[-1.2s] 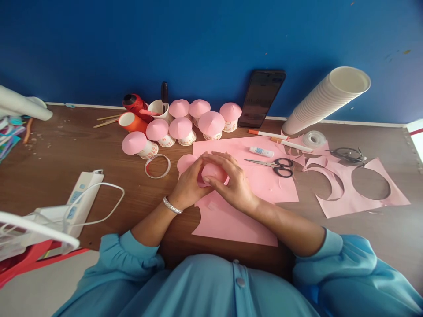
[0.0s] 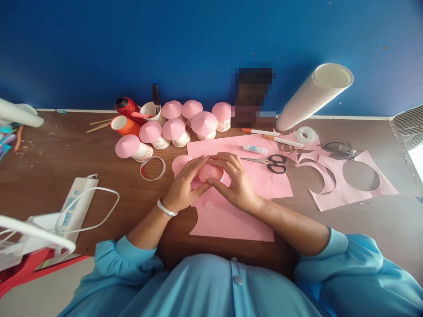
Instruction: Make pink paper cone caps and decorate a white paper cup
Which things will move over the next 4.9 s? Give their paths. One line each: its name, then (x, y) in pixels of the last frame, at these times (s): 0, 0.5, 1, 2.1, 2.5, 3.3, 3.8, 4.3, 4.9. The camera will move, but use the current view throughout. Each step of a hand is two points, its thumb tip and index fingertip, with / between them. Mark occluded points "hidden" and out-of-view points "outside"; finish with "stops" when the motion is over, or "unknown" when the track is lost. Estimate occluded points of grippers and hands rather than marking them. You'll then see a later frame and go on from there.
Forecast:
paper cup with pink cone cap: (211, 173) (211, 173) (210, 173) (215, 179) (216, 182) (212, 176) (212, 171) (222, 166) (212, 185)
left hand: (212, 181)/(211, 156) (213, 181)/(215, 160) (214, 184)/(214, 156) (230, 190)/(214, 167) (230, 191)/(218, 170) (230, 189)/(216, 165) (217, 173)/(215, 154) (210, 180)/(212, 160) (206, 176)/(211, 153)
right hand: (207, 178)/(207, 164) (223, 176)/(218, 165) (226, 184)/(213, 173) (215, 198)/(217, 163) (214, 193)/(208, 170) (218, 190)/(216, 162) (208, 195)/(216, 160) (220, 189)/(223, 156) (217, 202)/(211, 171)

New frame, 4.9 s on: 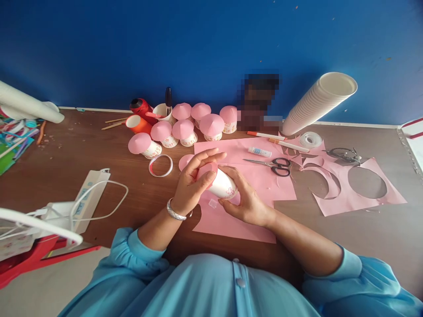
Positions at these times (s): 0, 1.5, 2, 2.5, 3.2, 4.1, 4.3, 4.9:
paper cup with pink cone cap: (217, 181) (137, 165) hidden hidden (163, 152) stops
left hand: (212, 172)/(218, 152) (157, 170)/(137, 153) unknown
right hand: (221, 199)/(217, 168) (230, 194)/(224, 185) (229, 195)/(223, 191) (228, 195)/(223, 192) (228, 195)/(223, 193) (248, 200)/(242, 197) (252, 200)/(246, 197) (222, 210)/(223, 206)

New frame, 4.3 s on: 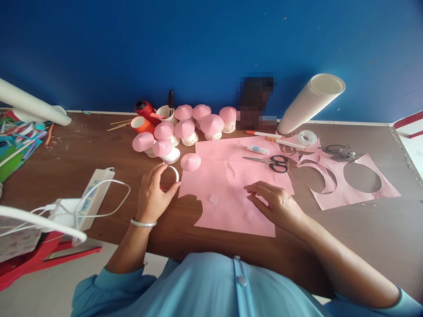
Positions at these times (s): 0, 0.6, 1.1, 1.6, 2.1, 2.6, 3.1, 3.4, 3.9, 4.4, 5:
small glue bottle: (258, 150) (258, 150) (258, 150) (258, 150) (248, 157) (241, 162) (239, 170) (248, 153) (268, 133) (264, 139) (258, 148)
small clear glue cap: (213, 199) (213, 199) (222, 184) (231, 169) (230, 156) (229, 161) (229, 170) hidden hidden hidden hidden
left hand: (178, 181)/(169, 165) (173, 178)/(168, 166) (173, 177)/(170, 166) (236, 168)/(233, 165) (229, 155)/(230, 156) (232, 160)/(232, 160) (234, 170)/(235, 165) (229, 164)/(227, 148) (224, 164)/(227, 158) (225, 167)/(229, 165) (226, 167)/(230, 166)
right hand: (251, 194)/(245, 191) (223, 205)/(223, 201) (224, 194)/(223, 193) (243, 166)/(240, 155) (251, 159)/(248, 155) (249, 166)/(242, 161) (242, 171)/(238, 172) (250, 153)/(246, 151) (275, 135)/(272, 132) (264, 122)/(249, 112) (268, 137)/(259, 133)

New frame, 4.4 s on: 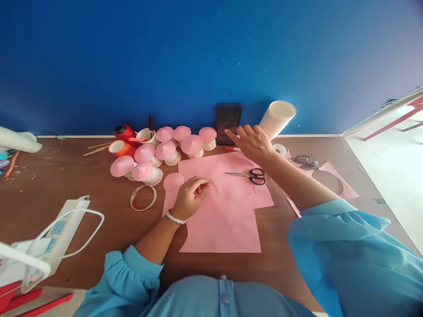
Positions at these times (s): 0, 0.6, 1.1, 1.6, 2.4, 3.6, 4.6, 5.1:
small glue bottle: (242, 155) (237, 163) (237, 163) (250, 157) (255, 160) stops
left hand: (208, 185)/(211, 183) (208, 185)/(212, 184) (208, 184)/(212, 184) (209, 184)/(212, 184) (201, 198)/(205, 197) (183, 189)/(183, 175) (274, 146)/(264, 120) (285, 118)/(286, 108)
right hand: (240, 140)/(227, 131) (245, 153)/(238, 150) (241, 164)/(242, 164) (257, 158)/(255, 158) (269, 160)/(268, 164) (270, 160)/(270, 163) (276, 110)/(277, 112) (279, 115)/(281, 111)

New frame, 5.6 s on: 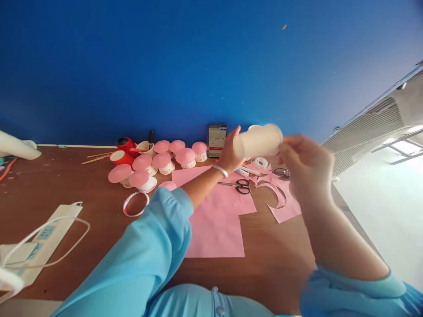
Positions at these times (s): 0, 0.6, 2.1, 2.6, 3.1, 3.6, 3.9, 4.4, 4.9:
plain white paper cup: (259, 142) (190, 193) (193, 199) (194, 200) (195, 200) (195, 201) (196, 206) (194, 202) (194, 201)
right hand: (280, 144)/(277, 148) (207, 203)/(209, 211) (209, 206)/(205, 208) (215, 199)/(213, 201) (236, 184)/(238, 187) (225, 191)/(224, 183) (221, 199)/(220, 195) (222, 199)/(222, 198) (234, 186)/(233, 188)

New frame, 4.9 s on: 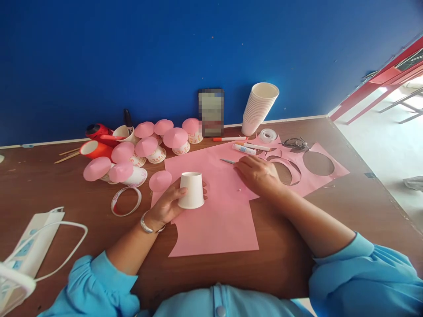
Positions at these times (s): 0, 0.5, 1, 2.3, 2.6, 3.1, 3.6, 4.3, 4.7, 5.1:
plain white paper cup: (192, 190) (195, 188) (201, 195) (200, 197) (200, 197) (200, 197) (200, 197) (199, 198) (197, 184) (190, 177)
white marker pen: (255, 146) (252, 146) (246, 143) (210, 184) (212, 182) (234, 155) (234, 159) (236, 161) (240, 155) (233, 149)
orange marker cap: (239, 143) (239, 142) (236, 132) (186, 191) (188, 189) (175, 175) (183, 180) (183, 180) hidden hidden
pink paper sheet with notched edge: (211, 216) (209, 203) (211, 207) stops
left hand: (187, 188)/(199, 179) (192, 191)/(195, 174) (202, 203)/(204, 179) (194, 192)/(195, 187) (196, 190)/(197, 185) (181, 176)/(181, 173) (177, 191)/(185, 174) (203, 212)/(205, 187) (196, 184)/(207, 177) (184, 178)/(201, 171)
right hand: (238, 166)/(236, 169) (260, 149)/(255, 147) (250, 151)/(249, 151) (215, 185)/(210, 181) (217, 179)/(212, 178) (241, 147)/(242, 150) (232, 159)/(233, 159) (238, 151)/(233, 159) (243, 148)/(241, 154) (232, 142)/(229, 149)

